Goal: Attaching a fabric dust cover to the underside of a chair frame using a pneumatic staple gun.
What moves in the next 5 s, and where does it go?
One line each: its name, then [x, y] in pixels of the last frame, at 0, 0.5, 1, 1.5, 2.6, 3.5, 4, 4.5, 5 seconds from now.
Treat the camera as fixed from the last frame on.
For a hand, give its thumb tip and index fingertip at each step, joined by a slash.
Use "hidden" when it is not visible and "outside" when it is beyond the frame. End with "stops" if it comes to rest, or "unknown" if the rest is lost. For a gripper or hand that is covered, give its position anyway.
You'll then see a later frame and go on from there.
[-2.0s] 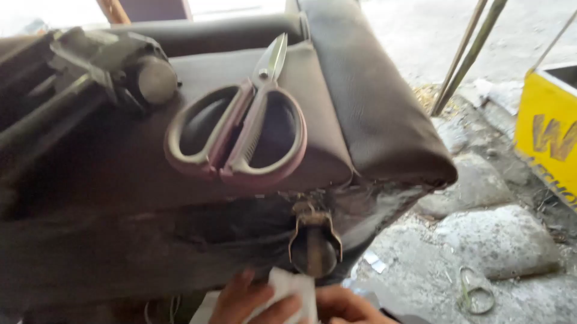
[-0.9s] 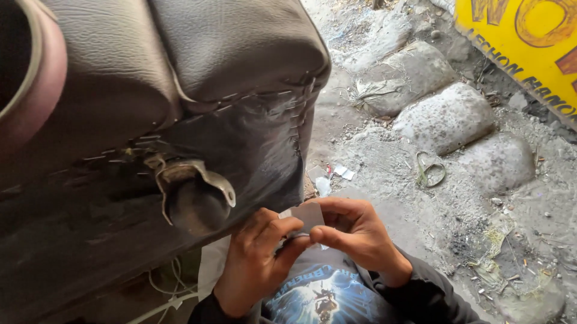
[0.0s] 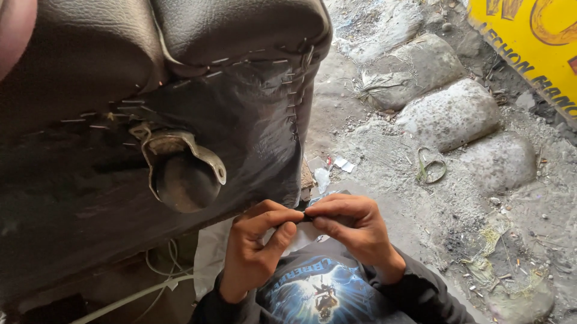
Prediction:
small black fabric patch with pale backing: [306, 219] [307, 221] [305, 217] [299, 211] [198, 220] [92, 137] [88, 146] [93, 139] [74, 139]
left hand: [293, 223]/[303, 217] [292, 223]/[300, 227] [295, 227]/[302, 227] [291, 217]/[291, 205] [176, 252]/[175, 237] [65, 137]/[71, 152] [65, 170]/[66, 159] [74, 148]/[71, 154] [62, 147]/[56, 177]
right hand: [315, 221]/[308, 212] [319, 216]/[315, 216] [316, 225]/[316, 213] [307, 215]/[303, 199] [224, 218]/[223, 199] [85, 119]/[140, 97] [101, 137]/[115, 113] [114, 106]/[107, 123] [119, 143]/[72, 88]

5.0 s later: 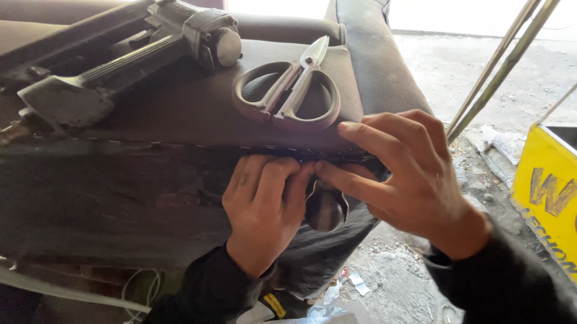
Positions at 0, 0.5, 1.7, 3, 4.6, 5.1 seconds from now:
black pneumatic staple gun: [122, 63] [122, 63] outside [249, 260] hidden hidden
small black fabric patch with pale backing: [314, 162] [312, 168] [324, 166] [311, 164] [332, 162] [332, 162]
left hand: [310, 163]/[296, 175] [304, 161]/[289, 166] outside/[60, 282] [289, 313]/[258, 236] unknown
right hand: [316, 173]/[339, 143] [323, 167]/[341, 116] [357, 162]/[327, 168] [353, 167]/[326, 165] [361, 167]/[361, 127] [359, 157]/[351, 128]

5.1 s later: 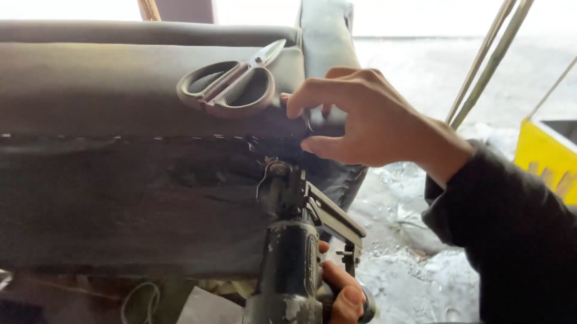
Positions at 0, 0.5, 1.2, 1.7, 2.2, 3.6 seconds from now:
black pneumatic staple gun: hidden [317, 246] [317, 239] [313, 230] [307, 229] [261, 228]
right hand: [304, 138]/[291, 111] [306, 143]/[300, 116] [313, 142]/[301, 113] [311, 133]/[295, 106] [335, 105]/[304, 96] [307, 146]/[293, 90]

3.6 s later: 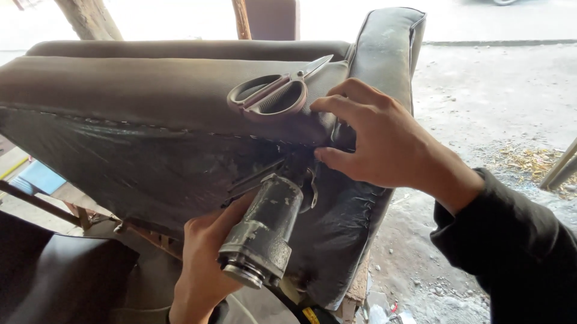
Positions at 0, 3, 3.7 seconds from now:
scissors with maroon and grey handles: [274, 91] outside outside
black pneumatic staple gun: [265, 221] outside outside
left hand: [264, 240]/[262, 195] outside outside
right hand: [316, 156]/[311, 106] outside outside

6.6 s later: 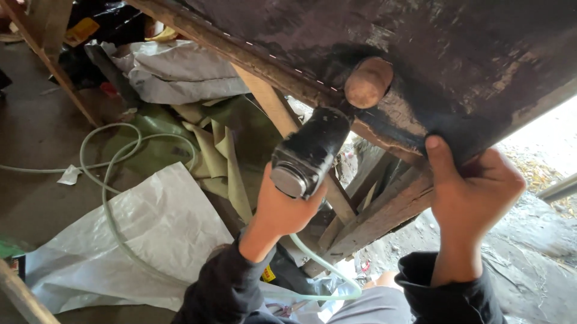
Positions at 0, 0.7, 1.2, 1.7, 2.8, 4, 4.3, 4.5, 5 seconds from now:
black pneumatic staple gun: [311, 151] [318, 165] [236, 219] [249, 252] [227, 258] hidden hidden hidden hidden
left hand: [326, 183]/[312, 158] [327, 193]/[313, 173] [250, 215]/[246, 221] [264, 256]/[264, 262] [349, 165]/[339, 192] [373, 112]/[363, 138] [372, 113]/[369, 124] [373, 116]/[371, 113] [372, 116]/[369, 120]
right hand: [432, 137]/[446, 171] [436, 146]/[457, 181] [457, 148]/[463, 165] [458, 164]/[464, 151] [441, 154]/[469, 172] [445, 155]/[493, 153] [441, 150]/[497, 149] [441, 151]/[498, 150] [445, 144]/[500, 147]

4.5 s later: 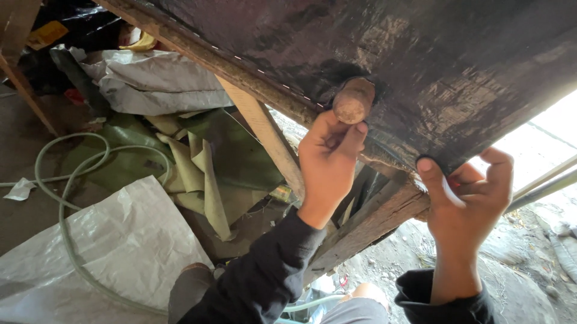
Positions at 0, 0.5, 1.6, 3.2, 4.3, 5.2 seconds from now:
black pneumatic staple gun: hidden hidden hidden [248, 276] [269, 199] [316, 165]
left hand: [361, 127]/[359, 125] [359, 128]/[356, 132] [359, 124]/[347, 134] [244, 268]/[235, 274] [299, 227]/[281, 204] [334, 194]/[330, 175]
right hand: [423, 162]/[473, 160] [425, 156]/[474, 158] [399, 140]/[386, 105] unknown

